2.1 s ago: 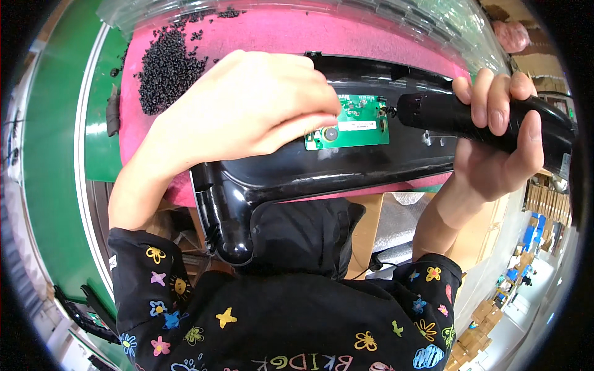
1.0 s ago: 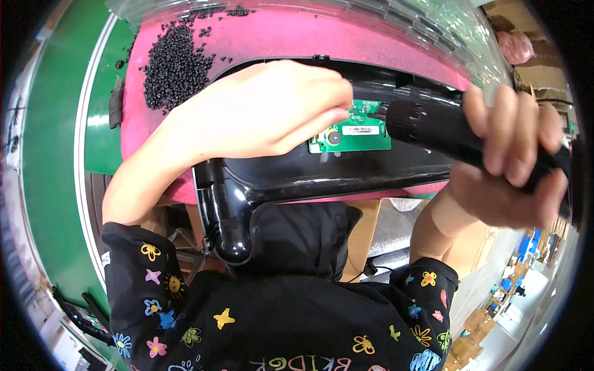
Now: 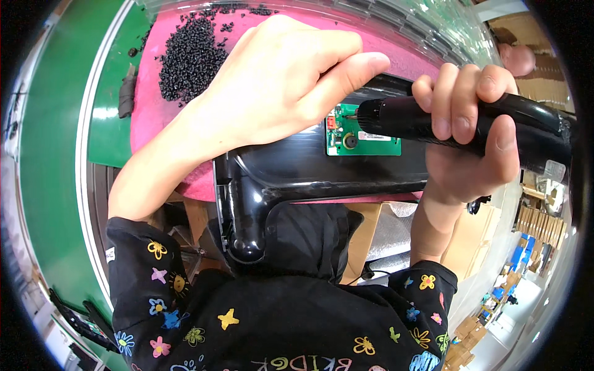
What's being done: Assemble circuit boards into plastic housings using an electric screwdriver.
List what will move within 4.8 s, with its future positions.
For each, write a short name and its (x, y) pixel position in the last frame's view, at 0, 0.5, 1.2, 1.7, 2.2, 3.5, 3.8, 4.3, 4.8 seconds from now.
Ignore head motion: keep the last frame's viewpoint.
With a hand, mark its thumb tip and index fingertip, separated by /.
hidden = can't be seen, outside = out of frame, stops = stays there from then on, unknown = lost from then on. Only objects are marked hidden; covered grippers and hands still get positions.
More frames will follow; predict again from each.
black electric screwdriver: (469, 125) (457, 124) (464, 143) (457, 143) (452, 145) (502, 190) (499, 186) (493, 188) (466, 222)
left hand: (367, 64)/(329, 73) (352, 82)/(346, 61) (346, 103)/(337, 91) (345, 102)/(335, 94) (347, 87)/(341, 77) (356, 132)/(363, 113) (358, 136)/(368, 114) (356, 126)/(366, 116) (370, 96)/(349, 80)
right hand: (516, 139)/(487, 88) (499, 135)/(458, 74) (502, 172)/(478, 94) (499, 173)/(478, 93) (491, 197)/(465, 103) unknown

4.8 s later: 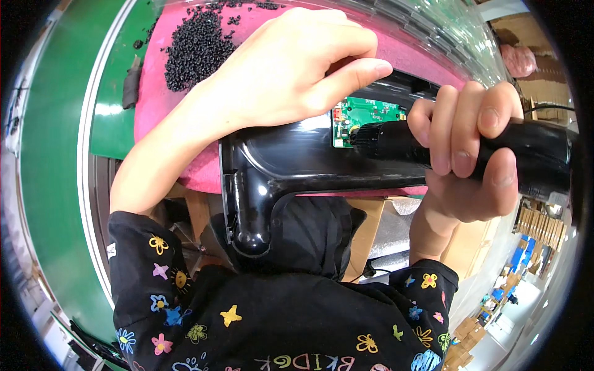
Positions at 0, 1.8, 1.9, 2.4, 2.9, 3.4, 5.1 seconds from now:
black electric screwdriver: (469, 148) (496, 186) (495, 186) (502, 166) (496, 155) (501, 150) (472, 68)
black plastic housing with circuit board: (366, 141) (366, 141) (366, 141) (366, 141) (366, 141) (366, 141) (383, 126)
left hand: (370, 72)/(351, 59) (364, 132)/(368, 119) (364, 132)/(368, 119) (342, 96)/(361, 90) (338, 86)/(365, 89) (344, 103)/(356, 95) (318, 71)/(324, 54)
right hand: (511, 170)/(490, 111) (559, 258)/(563, 213) (558, 260)/(562, 214) (549, 190)/(539, 152) (524, 175)/(510, 139) (519, 184)/(502, 136) unknown

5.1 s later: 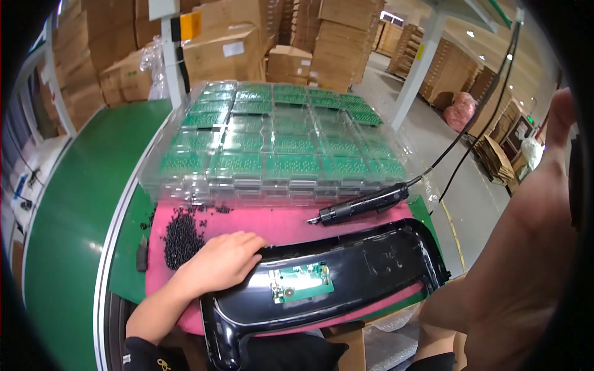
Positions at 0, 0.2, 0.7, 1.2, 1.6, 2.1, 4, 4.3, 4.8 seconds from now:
black plastic housing with circuit board: (325, 281) (321, 282) (322, 283) (321, 283) (322, 291) (70, 215) (64, 302) stops
left hand: (260, 259)/(263, 246) (254, 261)/(256, 246) (264, 259)/(263, 247) (250, 256)/(245, 249) (241, 267)/(236, 258) (87, 291)/(84, 273) (277, 324)/(284, 324) (284, 323)/(291, 321) (287, 328)/(295, 324)

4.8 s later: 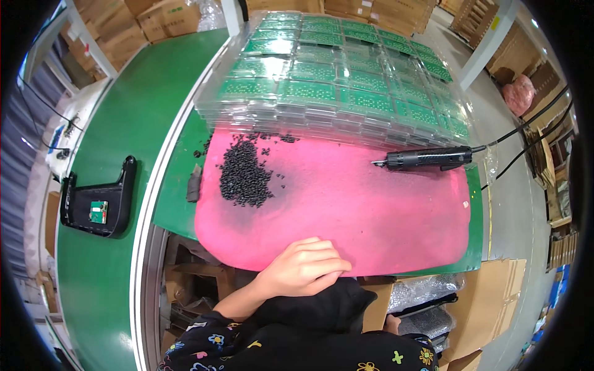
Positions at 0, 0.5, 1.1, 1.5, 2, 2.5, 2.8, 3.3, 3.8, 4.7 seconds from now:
black plastic housing: (425, 305) (452, 314) (385, 230) (372, 214) (367, 225) (363, 230) (364, 224) (354, 222) stops
green circuit board: (437, 70) (437, 70) (437, 70) (437, 70) (437, 70) (429, 61) (448, 49) (356, 153) (347, 265) (354, 221)
left hand: (337, 269)/(346, 265) (342, 272)/(353, 266) (304, 274)/(295, 272) (334, 194)/(336, 176) (334, 181)/(329, 170) (330, 181)/(326, 171) (332, 177)/(328, 168) (334, 177)/(346, 151) (311, 269)/(348, 263) (311, 234)/(342, 198)
right hand: (391, 310)/(388, 311) (432, 330)/(431, 328) (372, 277)/(358, 281) (390, 258)/(387, 256) (451, 93)/(449, 79) (448, 94)/(444, 76) (451, 74)/(456, 51) (375, 232)/(385, 158) (381, 259)/(381, 250) (380, 256)/(391, 211)

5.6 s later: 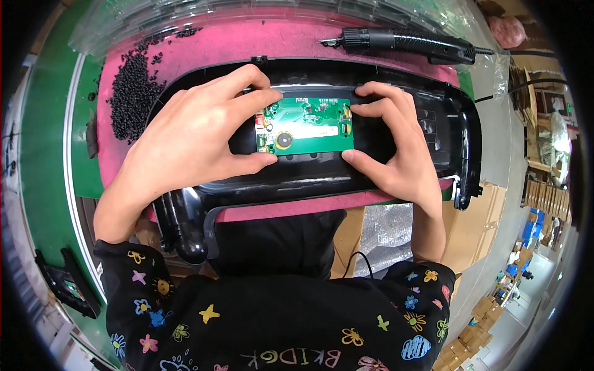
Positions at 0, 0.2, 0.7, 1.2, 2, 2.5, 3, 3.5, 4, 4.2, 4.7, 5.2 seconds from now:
black electric screwdriver: (408, 43) (408, 43) (408, 43) (408, 43) (408, 31) (420, 25) (428, 96) (428, 110) (427, 105) (427, 102) (453, 115) (450, 84)
green circuit board: (304, 125) (302, 124) (297, 122) (289, 118) (286, 110) stops
left hand: (251, 154)/(273, 97) (249, 154)/(271, 96) (246, 150)/(266, 93) (250, 142)/(262, 91) (162, 54)/(167, 42) (177, 41)/(184, 29) (221, 81)/(225, 54) (240, 104)/(251, 70) (240, 95)/(250, 60) (244, 93)/(245, 61) (223, 72)/(232, 58) (246, 122)/(252, 111)
right hand: (355, 153)/(362, 112) (353, 153)/(360, 113) (349, 149)/(354, 109) (346, 148)/(348, 99) (437, 23)/(470, 17) (486, 2)/outside unknown

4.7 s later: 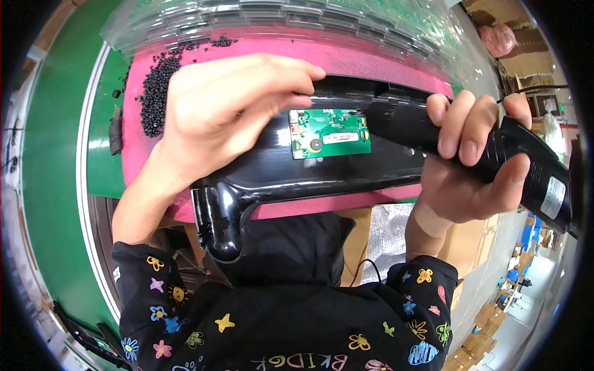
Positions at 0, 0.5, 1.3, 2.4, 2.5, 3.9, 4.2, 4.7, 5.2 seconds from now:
black electric screwdriver: (469, 144) (461, 116) (449, 90) (420, 138) (418, 138) (385, 53) (398, 82) (441, 129) (405, 131)
left hand: (290, 97)/(306, 87) (297, 144)/(303, 134) (288, 135)/(287, 129) (311, 128)/(312, 115) (310, 128)/(312, 115) (295, 109)/(292, 101) (295, 118)/(291, 108) (308, 114)/(311, 106) (308, 103)/(288, 103)
right hand: (527, 182)/(513, 95) (483, 100)/(462, 77) (468, 81)/(422, 39) (549, 214)/(523, 116) (549, 215)/(522, 117) (375, 27)/(334, 11) (437, 63)/(369, 29) (563, 164)/(538, 98) (474, 133)/(399, 65)

